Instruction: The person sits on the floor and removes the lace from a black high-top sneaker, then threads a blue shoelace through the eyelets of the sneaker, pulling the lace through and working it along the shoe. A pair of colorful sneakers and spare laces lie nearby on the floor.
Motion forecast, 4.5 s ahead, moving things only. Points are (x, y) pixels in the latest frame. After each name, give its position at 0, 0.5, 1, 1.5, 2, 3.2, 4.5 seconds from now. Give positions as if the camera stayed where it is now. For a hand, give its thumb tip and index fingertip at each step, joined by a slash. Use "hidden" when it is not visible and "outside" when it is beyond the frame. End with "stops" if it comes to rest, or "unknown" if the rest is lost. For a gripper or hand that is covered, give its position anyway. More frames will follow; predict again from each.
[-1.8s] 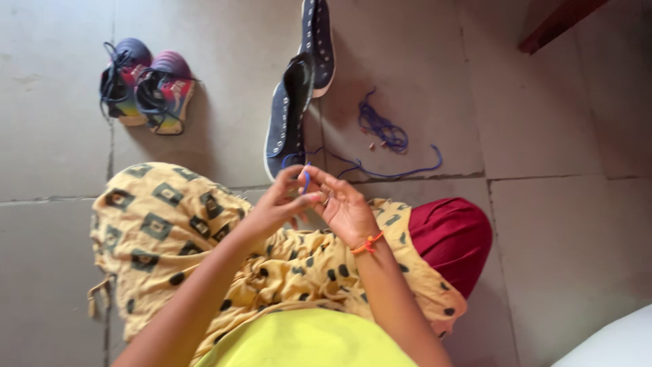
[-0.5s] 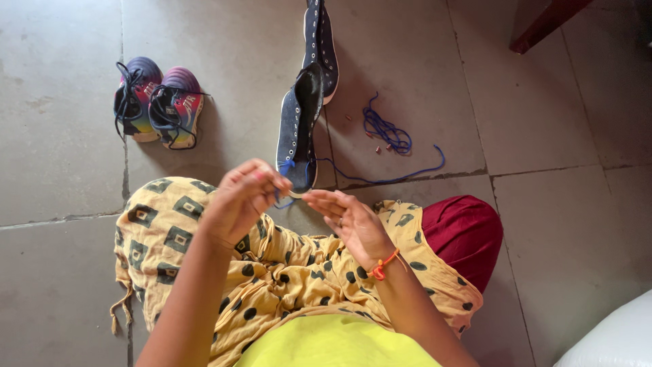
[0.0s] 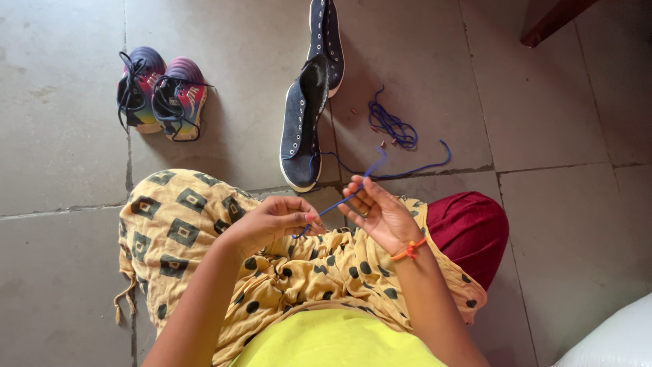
dark high-top sneaker with white sole: (304, 124) (304, 124) (304, 124) (304, 124) (303, 111) (306, 115) (309, 118)
blue shoelace: (341, 202) (361, 223) (329, 204) (315, 190) (327, 186) (314, 169) (311, 169)
left hand: (311, 215)/(318, 221) (338, 228)/(340, 224) (329, 193)/(328, 193) (305, 186)/(309, 185) (304, 163)/(285, 153) (290, 162)/(293, 157) (296, 155)/(291, 155)
right hand: (372, 182)/(359, 179) (395, 179)/(390, 169) (342, 210)/(341, 206) (310, 198)/(307, 193) (325, 183)/(321, 178) (306, 160)/(307, 154) (304, 161)/(306, 160)

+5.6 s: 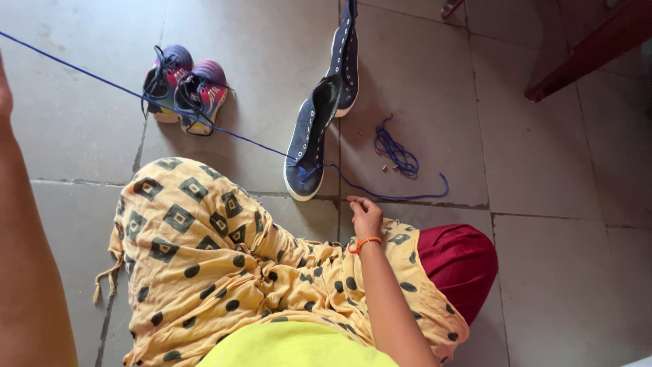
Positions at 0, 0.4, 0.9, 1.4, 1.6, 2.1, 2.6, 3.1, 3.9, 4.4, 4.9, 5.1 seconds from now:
blue shoelace: (299, 169) (294, 163) (301, 171) (295, 170) (296, 171) (296, 161) (328, 167) (349, 161) (393, 49) (399, 37) (393, 36) (388, 31)
right hand: (351, 198)/(348, 193) (349, 200)/(348, 195) (329, 179)/(331, 165) (340, 179)/(341, 175) (342, 182)/(344, 178) (391, 190)/(391, 200) (419, 154)/(425, 175) (451, 80)/(429, 93) outside outside outside outside

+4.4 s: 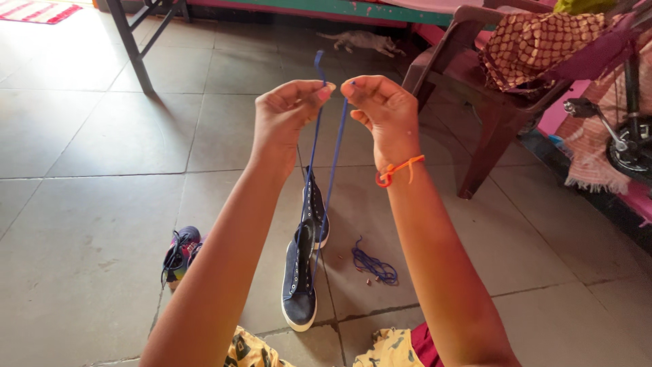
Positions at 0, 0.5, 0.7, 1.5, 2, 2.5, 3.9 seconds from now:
blue shoelace: (328, 189) (325, 189) (321, 187) (324, 208) (287, 303) (288, 302) (293, 303)
left hand: (326, 92)/(328, 84) (341, 89)/(341, 85) (336, 77)/(338, 76) (323, 71)/(329, 67) (131, 315)/(130, 312) (283, 306)/(279, 305) (273, 314)/(271, 321)
right hand: (349, 87)/(350, 85) (363, 61)/(363, 57) (348, 58)/(346, 55) (373, 64)/(363, 57) (417, 285)/(415, 278) (310, 297)/(316, 290) (335, 322)/(334, 323)

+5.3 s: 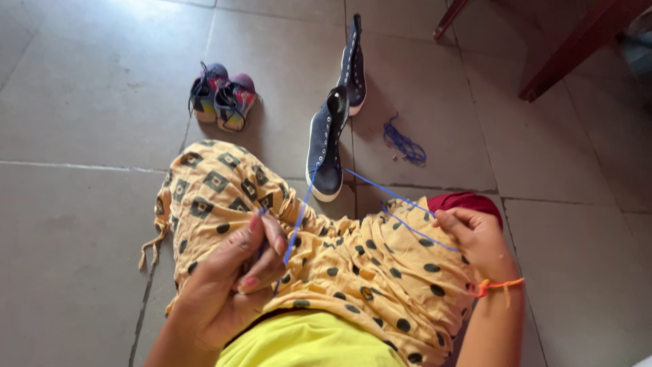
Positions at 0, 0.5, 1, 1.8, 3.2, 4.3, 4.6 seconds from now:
dark high-top sneaker with white sole: (327, 146) (327, 146) (339, 154) (338, 163) stops
blue shoelace: (322, 166) (304, 186) (314, 188) (335, 180) (338, 190) (344, 189) (346, 189)
left hand: (249, 216)/(274, 242) (269, 159)/(282, 153) (314, 195)/(312, 189) (331, 182)/(332, 177) (339, 191)/(339, 190) (339, 184)/(341, 182) (340, 183)/(342, 181)
right hand: (438, 214)/(433, 226) (337, 175)/(360, 151) (316, 198)/(362, 170) (345, 183)/(351, 184) (346, 188)/(345, 185) (353, 189)/(353, 186) (352, 190)/(352, 187)

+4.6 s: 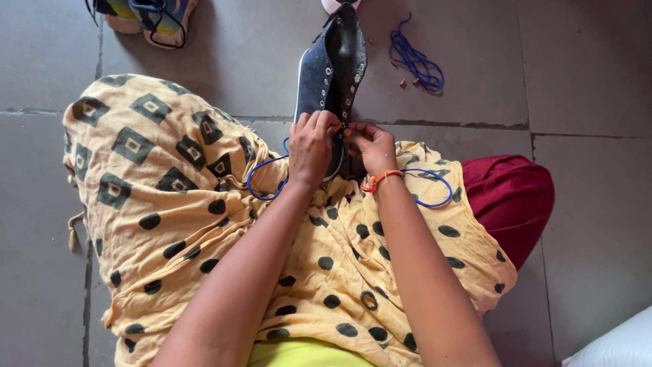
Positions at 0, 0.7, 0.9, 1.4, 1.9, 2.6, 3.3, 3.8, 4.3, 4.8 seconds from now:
dark high-top sneaker with white sole: (329, 92) (325, 92) (325, 92) (316, 108) (315, 103) (321, 99) (319, 110) (316, 114) (314, 106) (323, 110)
blue shoelace: (339, 131) (337, 132) (335, 127) (326, 129) (300, 88) (259, 118) (333, 112) (355, 99) (336, 98) (325, 126)
left hand: (331, 127)/(334, 124) (334, 126)/(335, 123) (336, 133)/(336, 118) (326, 15)/(334, 14) outside (317, 132)/(319, 112) (382, 89)/(363, 100) (426, 13)/(426, 27) outside (302, 70)/(301, 66)
right hand: (347, 131)/(347, 127) (345, 129)/(347, 126) (351, 118)/(348, 117) (357, 124)/(358, 117) (325, 129)/(332, 122) (337, 129)/(336, 124) (322, 119)/(329, 118) (326, 121)/(333, 125) (329, 120)/(332, 123) (330, 157)/(341, 145)

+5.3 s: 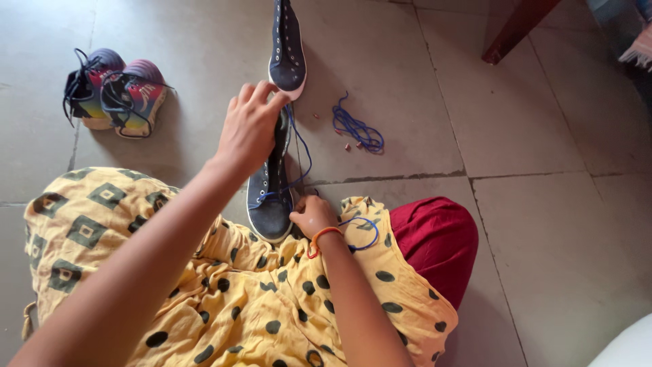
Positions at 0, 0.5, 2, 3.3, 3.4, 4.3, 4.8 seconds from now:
blue shoelace: (285, 190) (297, 181) (267, 194) (265, 190) (261, 179) (254, 181) (265, 195)
left hand: (271, 129)/(286, 105) (290, 171)/(309, 154) (262, 196)/(259, 178) (237, 153)/(247, 155) (214, 137)/(228, 136) (206, 140)/(228, 132) (249, 179)/(272, 181)
right hand: (293, 215)/(298, 213) (319, 176)/(311, 171) (298, 186)/(301, 190) (280, 197)/(281, 189) (275, 200)/(275, 195) (276, 195)/(289, 159) (269, 203)/(266, 181)

